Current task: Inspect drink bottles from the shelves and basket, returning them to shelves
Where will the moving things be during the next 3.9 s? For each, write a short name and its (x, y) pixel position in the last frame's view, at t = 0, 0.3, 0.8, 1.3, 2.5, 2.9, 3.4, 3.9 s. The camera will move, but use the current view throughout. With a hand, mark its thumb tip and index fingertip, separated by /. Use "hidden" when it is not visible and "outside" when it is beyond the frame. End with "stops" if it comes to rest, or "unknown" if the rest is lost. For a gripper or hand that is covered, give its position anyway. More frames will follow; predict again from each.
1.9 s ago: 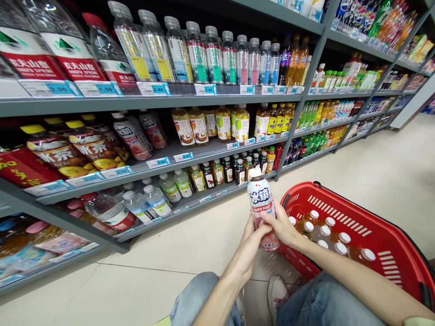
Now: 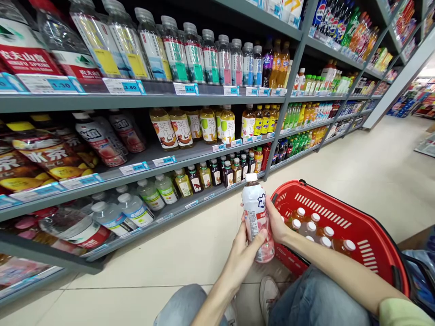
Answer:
left hand: (266, 228)/(260, 212) (261, 222)/(259, 211) (262, 227)/(260, 214) (265, 228)/(260, 224) (256, 219)/(263, 216) (255, 218)/(264, 220) (255, 218)/(263, 218) (255, 225)/(261, 222)
right hand: (265, 195)/(241, 208) (264, 194)/(242, 207) (266, 191)/(243, 205) (269, 189)/(244, 202) (267, 190)/(245, 203) (265, 190)/(246, 202) stops

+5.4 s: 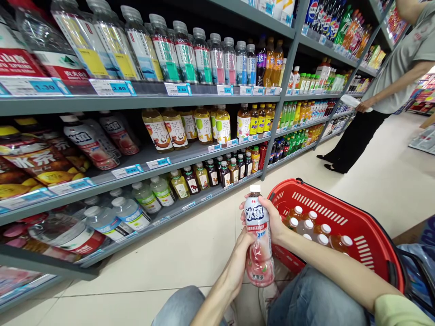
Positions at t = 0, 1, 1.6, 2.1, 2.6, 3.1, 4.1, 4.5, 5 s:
left hand: (256, 231)/(262, 220) (261, 247)/(258, 234) (261, 229)/(257, 228) (261, 239)/(256, 226) (255, 243)/(255, 228) (257, 230)/(254, 225) (257, 243)/(251, 226) (254, 247)/(251, 226) (264, 236)/(263, 224)
right hand: (259, 197)/(247, 198) (250, 198)/(246, 197) (263, 192)/(255, 192) (263, 192)/(256, 192) (267, 191)/(258, 191) (260, 192)/(251, 194) (256, 194)/(253, 196) (259, 194)/(255, 194) (270, 194)/(263, 192)

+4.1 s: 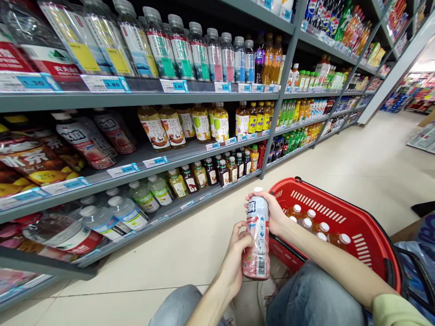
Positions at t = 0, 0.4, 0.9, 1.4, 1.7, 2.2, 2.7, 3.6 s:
pink peach drink bottle with white cap: (257, 235) (258, 233) (264, 235) (263, 237) (263, 235) (260, 236) (259, 235) (168, 193)
left hand: (255, 243)/(249, 226) (251, 247)/(249, 225) (262, 235)/(261, 223) (261, 229)/(262, 223) (265, 235)/(262, 223) (268, 240)/(254, 222) (272, 253)/(257, 222) (183, 191)/(165, 180)
right hand: (254, 193)/(251, 196) (258, 193)/(253, 193) (268, 193)/(261, 192) (265, 193)/(258, 193) (265, 193)/(258, 192) (250, 196)/(250, 200) (252, 199)/(253, 198) (236, 266)/(227, 273)

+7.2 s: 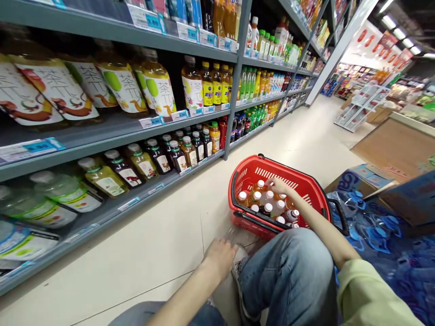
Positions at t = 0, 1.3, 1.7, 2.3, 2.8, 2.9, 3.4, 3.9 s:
pink peach drink bottle with white cap: hidden hidden (231, 214) (233, 199) (224, 198) (225, 198) (233, 199) (233, 199)
left hand: (232, 267)/(233, 252) (234, 245)/(233, 223) (242, 249)/(232, 198) (246, 246)/(220, 207) (241, 238)/(217, 192) (238, 235)/(215, 193) (228, 231)/(224, 196) (231, 233)/(223, 198)

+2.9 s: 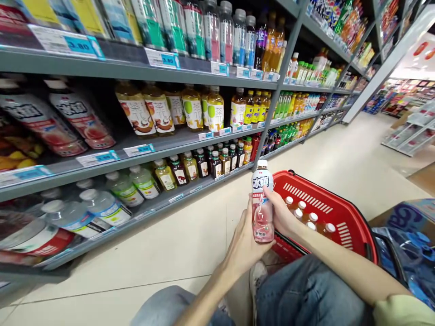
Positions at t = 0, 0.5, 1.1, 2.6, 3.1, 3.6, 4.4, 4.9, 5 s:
pink peach drink bottle with white cap: (262, 203) (269, 205) (269, 205) (269, 207) (268, 206) (268, 207) (268, 205) (267, 197) (266, 194)
left hand: (271, 240)/(254, 197) (261, 234)/(262, 200) (264, 237)/(260, 202) (267, 242)/(260, 203) (266, 242)/(262, 205) (268, 240)/(262, 205) (268, 234)/(270, 207) (248, 227)/(264, 204) (243, 224)/(260, 201)
right hand: (262, 189)/(256, 190) (279, 177)/(262, 192) (275, 179)/(264, 191) unknown

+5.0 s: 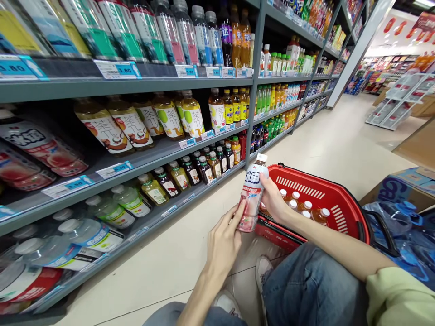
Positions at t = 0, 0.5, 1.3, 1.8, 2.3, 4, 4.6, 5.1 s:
pink peach drink bottle with white cap: (252, 195) (251, 205) (243, 212) (250, 232) (250, 234) (247, 237) (240, 238) (243, 235)
left hand: (234, 228)/(246, 202) (255, 225)/(242, 202) (241, 216)/(243, 206) (245, 226)/(262, 228) (247, 234)/(251, 219) (234, 219)/(256, 227) (226, 215)/(250, 220) (230, 218)/(245, 213)
right hand: (261, 174)/(254, 177) (251, 187)/(260, 183) (252, 183)/(253, 186) (248, 195)/(246, 197) (246, 199)/(242, 194) (243, 195)/(243, 205) (241, 201)/(232, 205) (237, 209)/(237, 210)

